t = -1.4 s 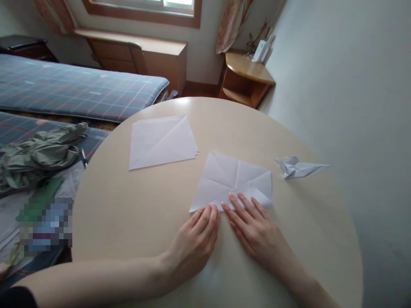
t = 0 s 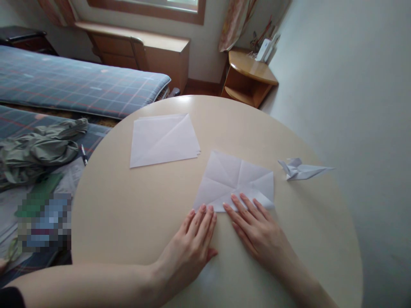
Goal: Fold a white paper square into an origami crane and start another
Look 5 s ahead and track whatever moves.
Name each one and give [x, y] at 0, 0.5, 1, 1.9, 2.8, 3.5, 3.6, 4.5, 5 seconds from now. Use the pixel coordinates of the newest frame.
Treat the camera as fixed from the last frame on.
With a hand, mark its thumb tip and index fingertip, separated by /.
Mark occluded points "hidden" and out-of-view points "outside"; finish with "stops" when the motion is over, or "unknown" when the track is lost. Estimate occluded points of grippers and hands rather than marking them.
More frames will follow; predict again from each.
left hand: [217, 246]/[216, 217] [211, 246]/[213, 222] [194, 236]/[204, 212] [194, 244]/[207, 214] [193, 243]/[203, 215] [191, 240]/[201, 217] [190, 239]/[201, 217] [182, 229]/[198, 218] [187, 233]/[197, 224]
right hand: [237, 222]/[224, 205] [237, 222]/[224, 205] [237, 222]/[224, 205] [224, 231]/[215, 208] [223, 233]/[215, 208] [225, 231]/[215, 209] stops

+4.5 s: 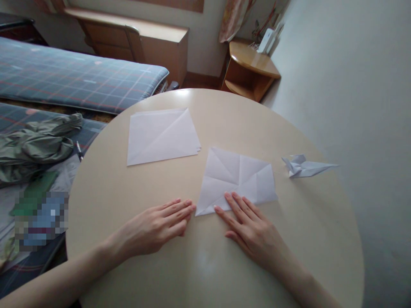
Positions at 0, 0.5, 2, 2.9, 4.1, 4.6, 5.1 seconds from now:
creased white paper square: [239, 182] [239, 182] [238, 181] [238, 182] [234, 180] [231, 176] [229, 176]
left hand: [182, 228]/[198, 217] [187, 233]/[197, 223] [215, 239]/[220, 211] [215, 238]/[222, 210] [205, 229]/[211, 216] [218, 224]/[228, 215] [218, 225]/[227, 213]
right hand: [226, 228]/[216, 208] [225, 228]/[216, 207] [233, 221]/[224, 205] [240, 229]/[228, 208] [241, 223]/[227, 207] [248, 214]/[237, 209] [237, 208]/[243, 219]

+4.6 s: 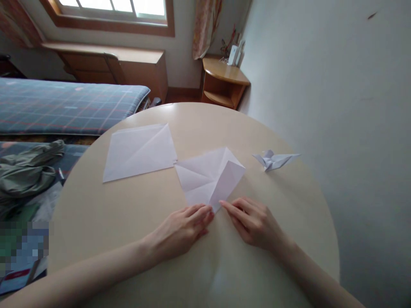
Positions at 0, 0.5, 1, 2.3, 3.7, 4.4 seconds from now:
creased white paper square: [213, 179] [212, 179] [212, 181] [213, 182] [211, 183] [209, 187]
left hand: [206, 228]/[215, 217] [206, 228]/[214, 215] [208, 229]/[214, 216] [198, 219]/[212, 208] [195, 210]/[211, 207] [195, 218]/[207, 207]
right hand: [231, 212]/[222, 209] [221, 208]/[230, 218] [225, 204]/[235, 215] [224, 206]/[233, 216] [200, 235]/[212, 249] [230, 196]/[223, 184]

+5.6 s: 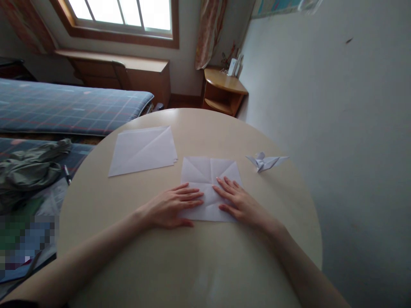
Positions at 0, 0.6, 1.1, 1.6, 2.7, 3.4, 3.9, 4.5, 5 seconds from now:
creased white paper square: [211, 184] [210, 179] [203, 189] [198, 188] [194, 187] [196, 188] [193, 187] [190, 186] [192, 190]
left hand: [193, 224]/[206, 202] [189, 208]/[202, 203] [197, 211]/[195, 215] [183, 188]/[183, 181] [187, 209]/[198, 206] [190, 207]/[201, 203] [190, 208]/[200, 203] [191, 215]/[201, 200] [194, 210]/[198, 206]
right hand: [221, 204]/[212, 187] [223, 203]/[212, 193] [220, 218]/[214, 217] [218, 199]/[220, 208] [221, 220]/[210, 211] [223, 224]/[211, 216] [228, 221]/[213, 211] [227, 218]/[213, 205] [222, 233]/[214, 214]

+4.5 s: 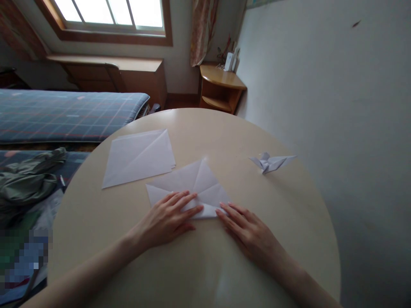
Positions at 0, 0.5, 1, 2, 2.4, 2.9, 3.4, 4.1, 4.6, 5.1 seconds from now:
creased white paper square: [191, 193] [192, 198] [192, 197] [190, 223] [192, 226] [194, 222] stops
left hand: [193, 226]/[203, 209] [196, 220]/[200, 214] [196, 209]/[191, 203] [197, 227]/[193, 214] [197, 223]/[204, 213] [204, 215]/[208, 200] [205, 219]/[217, 210] stops
right hand: [232, 227]/[217, 213] [228, 245]/[218, 224] [226, 241]/[216, 221] [230, 241]/[220, 223] [235, 223]/[221, 209] [226, 201]/[220, 184] [223, 198]/[217, 183] [223, 199]/[215, 184] [223, 199]/[215, 184] [226, 174]/[227, 179]

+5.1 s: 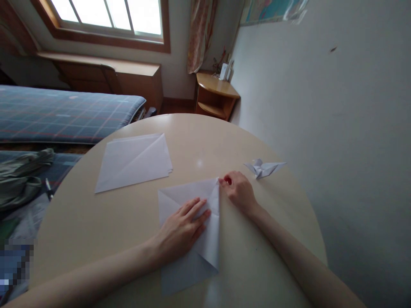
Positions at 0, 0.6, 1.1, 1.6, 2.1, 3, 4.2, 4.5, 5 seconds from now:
right hand: [222, 179]/[223, 184] [216, 174]/[219, 178] [214, 178]/[217, 179] [217, 174]/[219, 176] [226, 195]/[217, 184] [222, 197]/[214, 185] [225, 194]/[217, 180] [226, 191]/[225, 192] [219, 208]/[231, 217]

